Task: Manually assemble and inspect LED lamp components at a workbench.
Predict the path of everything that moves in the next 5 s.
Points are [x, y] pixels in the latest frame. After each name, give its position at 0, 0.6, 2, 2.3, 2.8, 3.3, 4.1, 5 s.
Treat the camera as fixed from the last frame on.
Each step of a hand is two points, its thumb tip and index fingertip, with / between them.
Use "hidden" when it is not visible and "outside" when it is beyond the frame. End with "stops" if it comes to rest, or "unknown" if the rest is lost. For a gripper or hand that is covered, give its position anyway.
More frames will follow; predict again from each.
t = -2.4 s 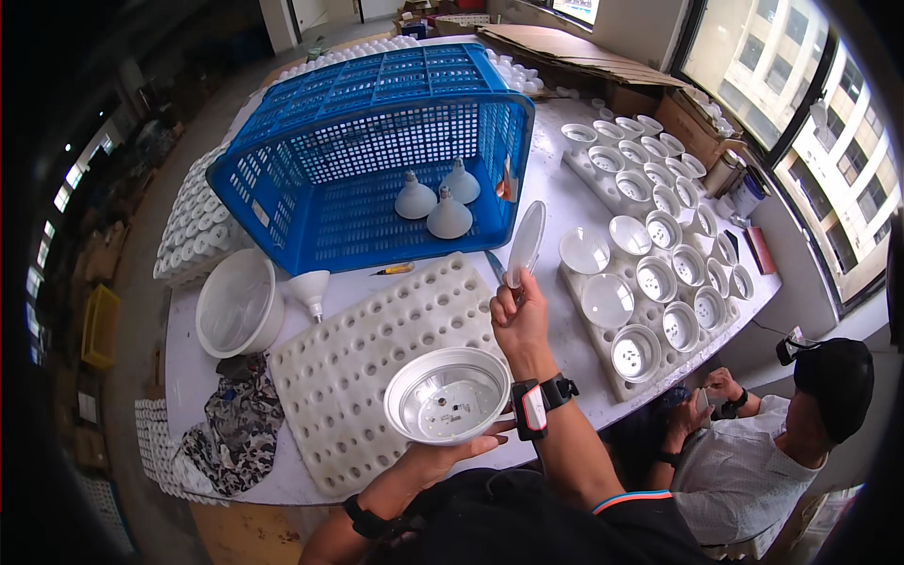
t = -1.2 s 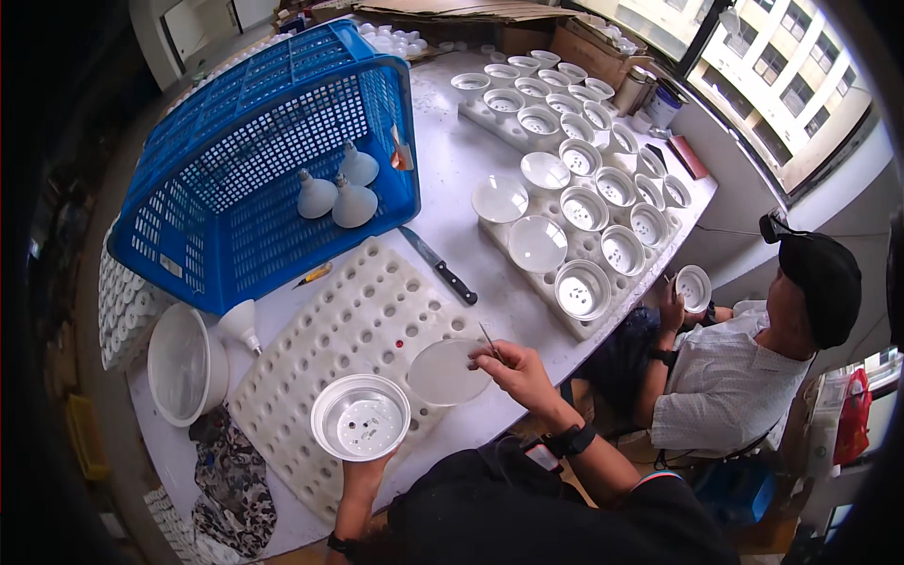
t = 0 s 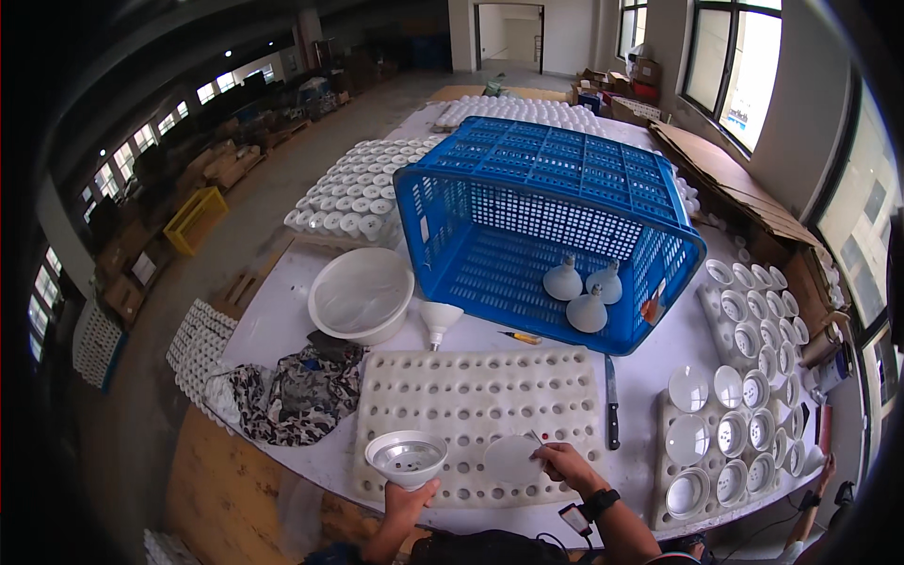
white lamp housing: [407, 459] [407, 449] [683, 469] stops
thin metal prying tool: [538, 439] hidden hidden [468, 333] [563, 379] [562, 419] [554, 501] hidden
white LED lamp with lens: [439, 321] [439, 321] [439, 321] [439, 321] [426, 328] [510, 403] [533, 509] [509, 504]
left hand: [440, 483]/[435, 476] [440, 464]/[437, 444] unknown
right hand: [537, 452]/[533, 458] [443, 405]/[445, 411] [742, 478]/[744, 471] [675, 417]/[671, 410] [564, 387]/[559, 379] [562, 425]/[559, 403] [552, 516]/[542, 492] [539, 520]/[529, 495]

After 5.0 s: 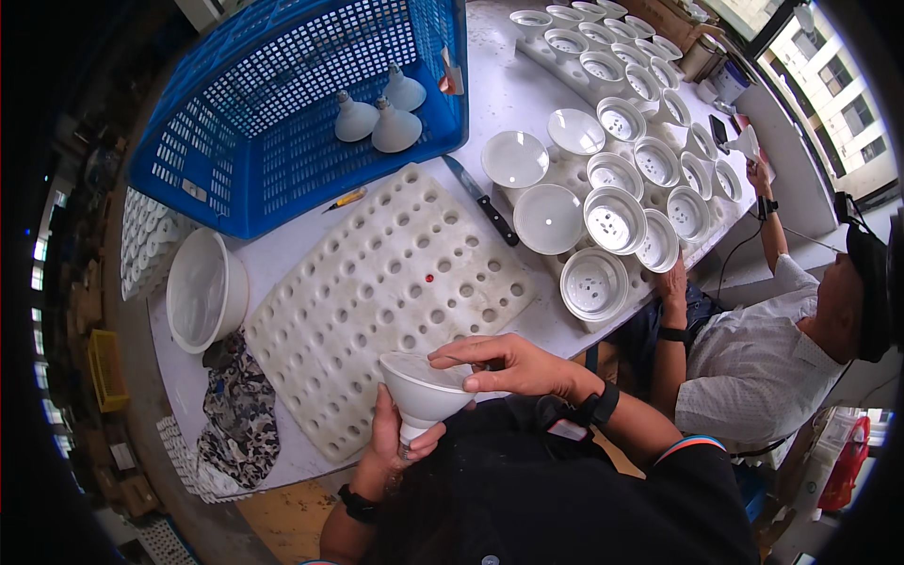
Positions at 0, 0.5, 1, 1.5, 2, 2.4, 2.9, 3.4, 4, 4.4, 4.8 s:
thin metal prying tool: hidden hidden hidden [462, 381] [469, 370] [484, 378] [593, 362] [636, 366] [622, 351] [616, 350] [632, 340]
white LED lamp with lens: [422, 388] [412, 389] [417, 385] [430, 392] [454, 402] [462, 394] [553, 363] [603, 377] [604, 387] [601, 372] [598, 349]
left hand: [372, 376]/[450, 386] [366, 388]/[429, 376] [436, 414]/[363, 352] [453, 421]/[392, 355] [465, 429]/[421, 364] [472, 422]/[431, 358] [553, 395]/[521, 318] [605, 384]/[579, 356] [597, 356]/[601, 398] [606, 353]/[597, 366] [578, 321]/[596, 366]
right hand: [466, 386]/[438, 362] [466, 383]/[440, 365] [469, 389]/[448, 368] [471, 396]/[459, 378] [468, 388]/[459, 378] [492, 403]/[475, 379] [587, 385]/[575, 358] [633, 381]/[618, 363] [625, 364]/[605, 353] [623, 354]/[597, 357] [638, 350]/[616, 348]

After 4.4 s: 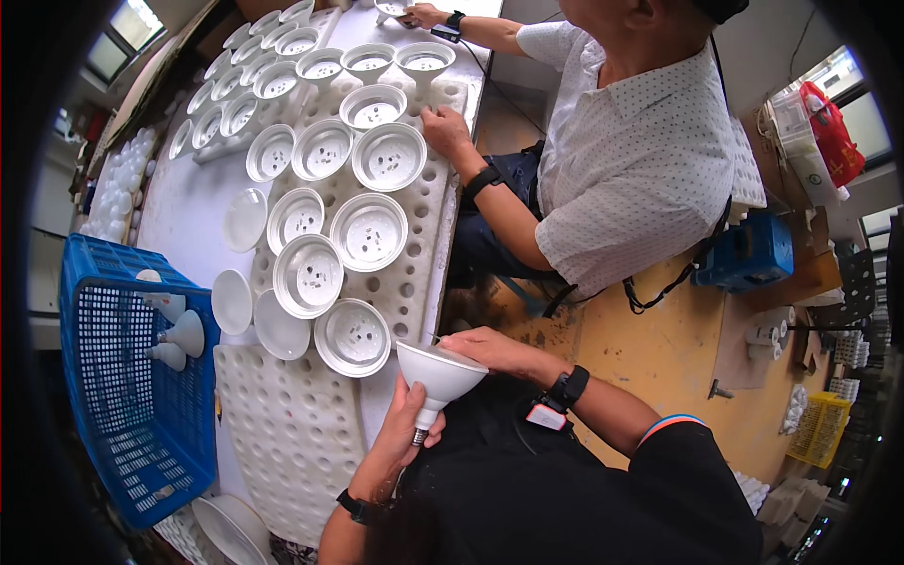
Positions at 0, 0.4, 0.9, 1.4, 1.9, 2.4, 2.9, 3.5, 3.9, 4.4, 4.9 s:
thin metal prying tool: [441, 338] [434, 328] [433, 321] [434, 299] [446, 281] [453, 274] [454, 285] [436, 304] [372, 385] [338, 390] [304, 394]
white LED lamp with lens: [438, 376] [410, 368] [385, 366] [385, 354] [331, 220] [341, 187] [347, 189] [356, 184] [460, 242] stops
white lamp housing: [169, 355] [169, 355] [169, 355] [169, 355] [169, 355] [169, 355] [169, 355] [169, 355] [169, 355] [177, 347] [246, 439]
left hand: [407, 377]/[432, 372] [367, 370]/[427, 378] [351, 370]/[411, 384] [351, 362]/[410, 367] [345, 230]/[352, 232] [364, 191]/[340, 193] [370, 200]/[329, 204] [334, 232]/[328, 225] [229, 399]/[233, 396] [171, 354]/[164, 341] [233, 467]/[245, 457]
right hand: [444, 340]/[435, 356] [442, 337]/[431, 344] [433, 346]/[414, 336] [428, 325]/[413, 321] [443, 298]/[431, 299] [451, 292]/[442, 294] [453, 304]/[444, 304] [439, 329]/[428, 329] [386, 398]/[383, 397] [370, 413]/[388, 415] [312, 425]/[304, 408]

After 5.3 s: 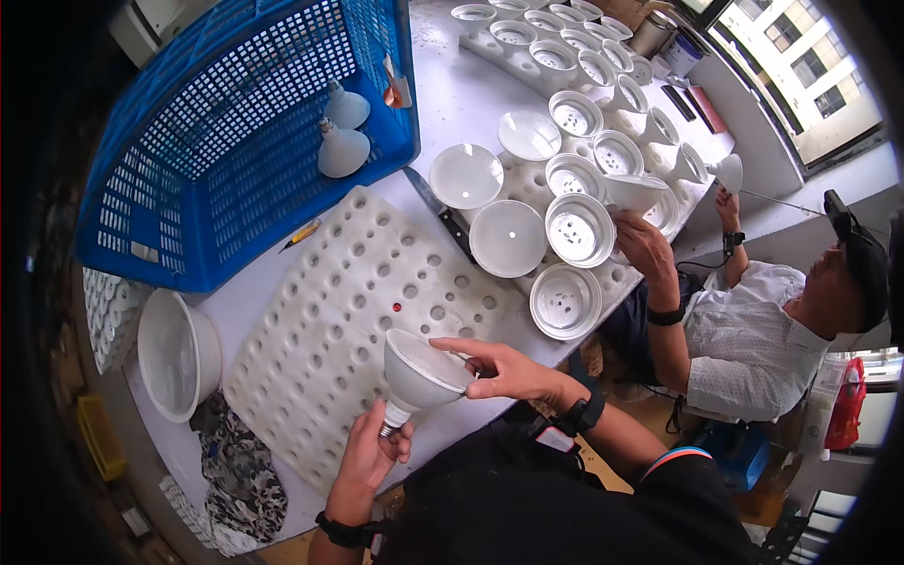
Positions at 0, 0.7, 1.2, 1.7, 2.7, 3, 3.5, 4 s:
thin metal prying tool: [465, 359] [493, 410] [456, 418] [451, 416] [458, 369] [446, 344] [423, 340] [213, 425]
white lamp housing: [421, 374] [454, 432] [418, 424] [416, 422] [421, 408] [425, 415] [373, 434] [305, 488]
translucent round lens cover: [429, 359] [455, 417] [419, 410] [421, 409] [429, 379] [442, 365] [414, 360] [148, 389]
left hand: [376, 400]/[402, 406] [468, 458]/[413, 386] [438, 443]/[387, 396] [441, 447]/[393, 396] [445, 429]/[394, 393] [441, 435]/[391, 389] [406, 459]/[373, 427] [337, 487]/[311, 478]
right hand: [466, 395]/[437, 340] [497, 432]/[470, 408] [486, 431]/[462, 414] [477, 433]/[460, 415] [469, 380]/[461, 370] [453, 357]/[447, 348] [431, 354]/[436, 357] [214, 439]/[238, 428]

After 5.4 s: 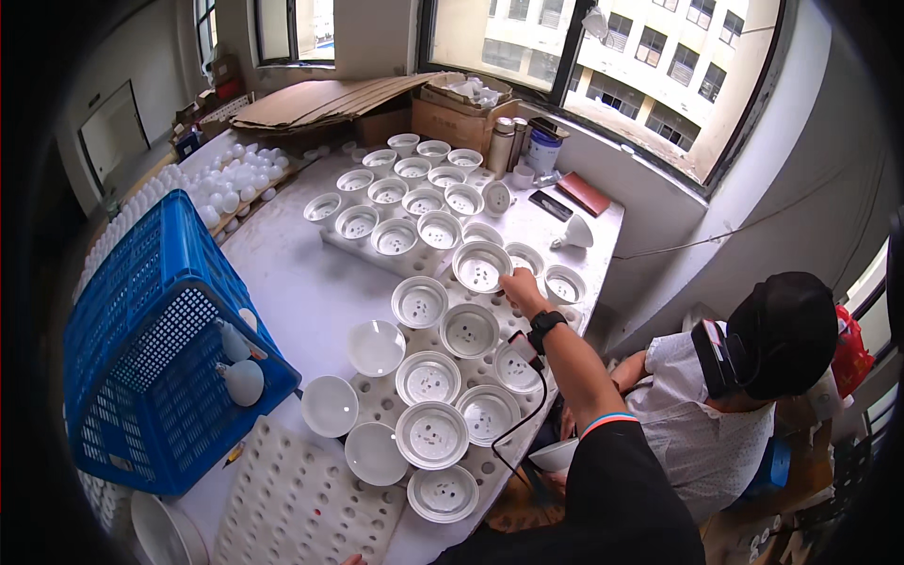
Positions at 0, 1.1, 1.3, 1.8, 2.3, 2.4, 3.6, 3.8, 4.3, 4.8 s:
thin metal prying tool: hidden hidden hidden hidden [304, 543] [273, 511] hidden hidden hidden outside
white lamp housing: [482, 267] [480, 273] [459, 358] [411, 387] [375, 394] stops
left hand: outside/[359, 557] [338, 552]/[332, 538] [350, 555]/[349, 551] outside/[352, 563] [304, 549]/[305, 545] [271, 509]/[273, 505] [303, 561]/[295, 544] [302, 561]/[294, 540] [397, 558]/[397, 526] outside/[372, 537]
right hand: [501, 278]/[499, 281] [501, 291]/[500, 293] [478, 371]/[476, 372] [438, 400]/[434, 396] [427, 386]/[427, 378] [447, 403]/[435, 401] outside/[358, 551] outside outside outside

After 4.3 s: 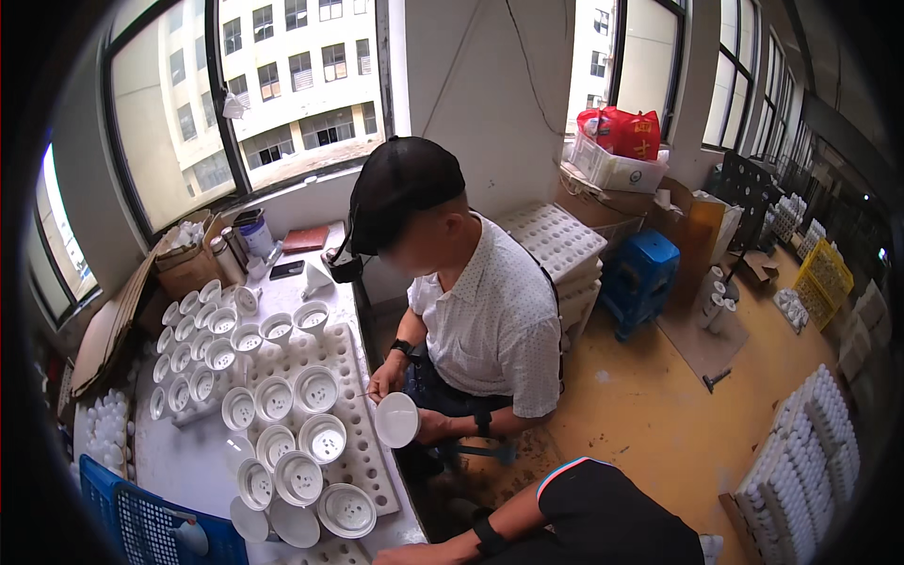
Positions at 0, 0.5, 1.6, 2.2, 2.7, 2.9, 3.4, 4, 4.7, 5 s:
left hand: outside/[347, 559] outside outside outside outside outside outside outside outside outside

